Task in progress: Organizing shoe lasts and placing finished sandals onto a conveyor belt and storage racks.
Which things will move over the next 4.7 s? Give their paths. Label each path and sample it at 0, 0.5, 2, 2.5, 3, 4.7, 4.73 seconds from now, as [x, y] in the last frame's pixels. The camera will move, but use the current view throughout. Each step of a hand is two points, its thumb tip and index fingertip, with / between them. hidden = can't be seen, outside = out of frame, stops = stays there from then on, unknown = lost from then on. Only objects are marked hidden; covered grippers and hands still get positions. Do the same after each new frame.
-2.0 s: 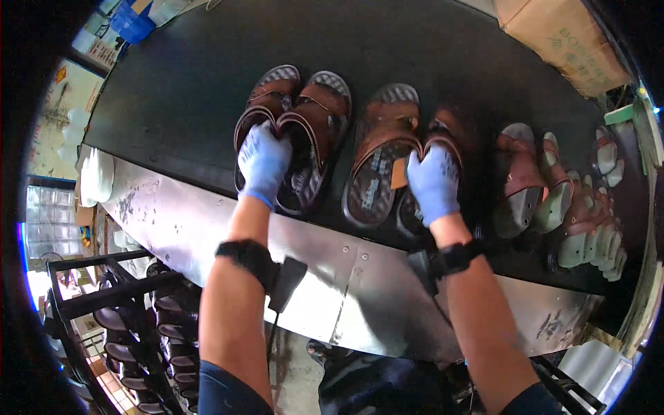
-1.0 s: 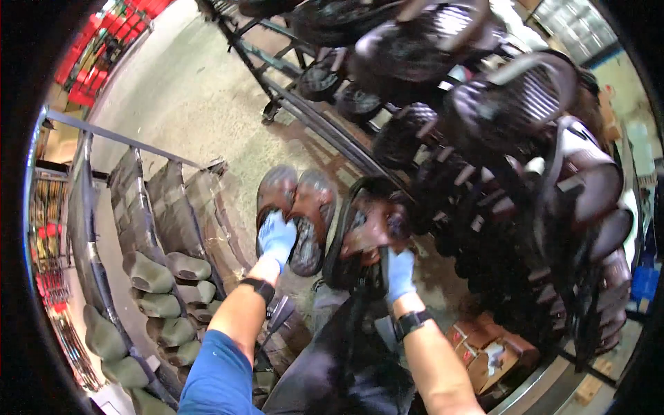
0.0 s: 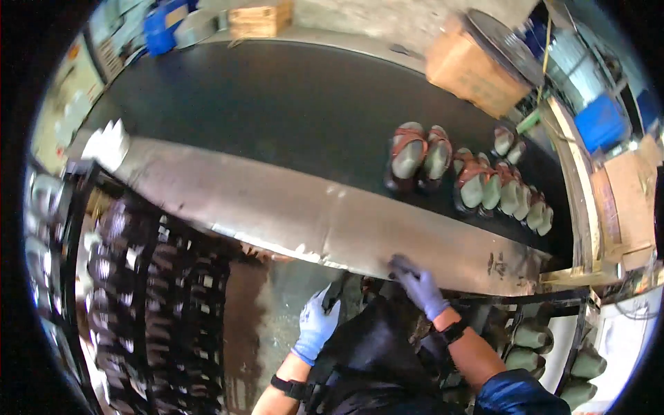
brown strap sandal, left foot: [406, 151] [404, 136] [367, 157] [367, 157] hidden [225, 319] [220, 315]
brown strap sandal, right foot: [437, 151] [433, 134] [403, 169] [403, 169] hidden [227, 303] [222, 298]
grey-green shoe last, left foot: [410, 158] [412, 135] [372, 226] [387, 343] hidden hidden hidden
grey-green shoe last, right foot: [438, 161] [432, 139] [399, 246] [366, 377] hidden hidden hidden
left hand: [334, 303]/[329, 288] [403, 165]/[384, 137] [339, 261]/[339, 251] [367, 355]/[360, 347] [404, 357]/[408, 346] [238, 329]/[233, 324] [235, 322]/[232, 319]
right hand: [394, 274]/[391, 264] [413, 160]/[437, 151] [390, 281]/[391, 270] [361, 387]/[357, 384] [395, 366]/[397, 363] [434, 262]/[443, 246] [435, 263]/[444, 247]

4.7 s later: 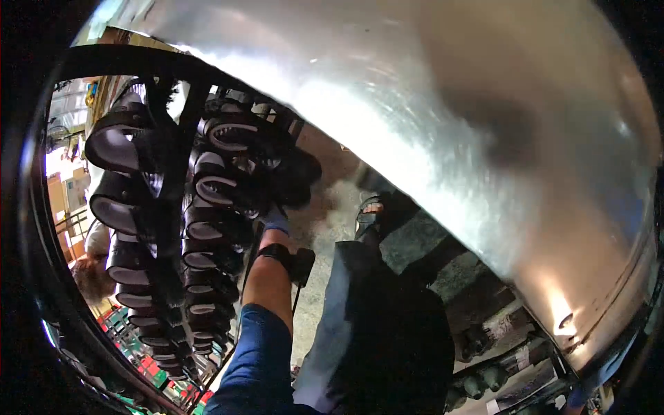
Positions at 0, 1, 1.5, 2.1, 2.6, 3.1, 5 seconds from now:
grey-green shoe last, left foot: hidden hidden [658, 191] [641, 161] [466, 373] [437, 364] hidden
grey-green shoe last, right foot: hidden hidden hidden hidden [472, 383] [402, 359] hidden

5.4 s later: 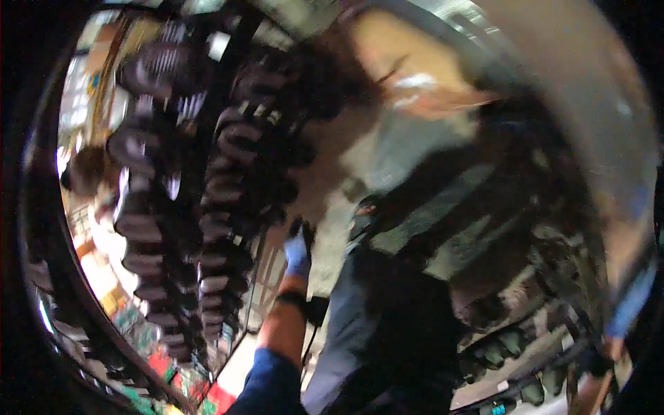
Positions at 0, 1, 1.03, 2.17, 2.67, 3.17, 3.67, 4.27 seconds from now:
grey-green shoe last, left foot: hidden [620, 94] [619, 85] [397, 344] hidden hidden hidden hidden
grey-green shoe last, right foot: hidden [645, 143] [645, 134] [372, 353] hidden hidden hidden hidden

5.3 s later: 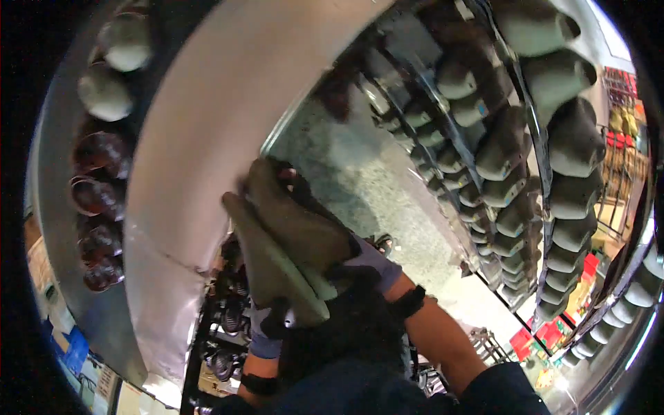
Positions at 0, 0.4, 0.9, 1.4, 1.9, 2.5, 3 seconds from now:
grey-green shoe last, left foot: [272, 265] [426, 241] [454, 211] hidden hidden hidden hidden
grey-green shoe last, right foot: [301, 228] [436, 260] [467, 226] hidden hidden hidden hidden
brown strap sandal, left foot: [91, 91] [91, 91] [91, 91] [91, 91] [78, 103] [98, 138] [98, 138]
brown strap sandal, right foot: [114, 39] [114, 39] [114, 39] [114, 39] [94, 59] [115, 82] [115, 82]
grey-green shoe last, left foot: [106, 93] [106, 93] [106, 93] [106, 93] [97, 107] [161, 179] [353, 247]
grey-green shoe last, right foot: [128, 41] [128, 41] [128, 41] [128, 41] [115, 67] [188, 133] [410, 258]
left hand: [280, 300]/[264, 276] [419, 247]/[418, 239] [450, 224]/[451, 219] [381, 215]/[372, 199] [95, 106]/[72, 116] [172, 208]/[155, 193] [354, 265]/[355, 246]
right hand: [328, 267]/[319, 230] [419, 271]/[426, 258] [450, 235]/[453, 229] [407, 202]/[403, 185] [102, 85]/[104, 42] [210, 172]/[213, 116] [422, 276]/[418, 252]

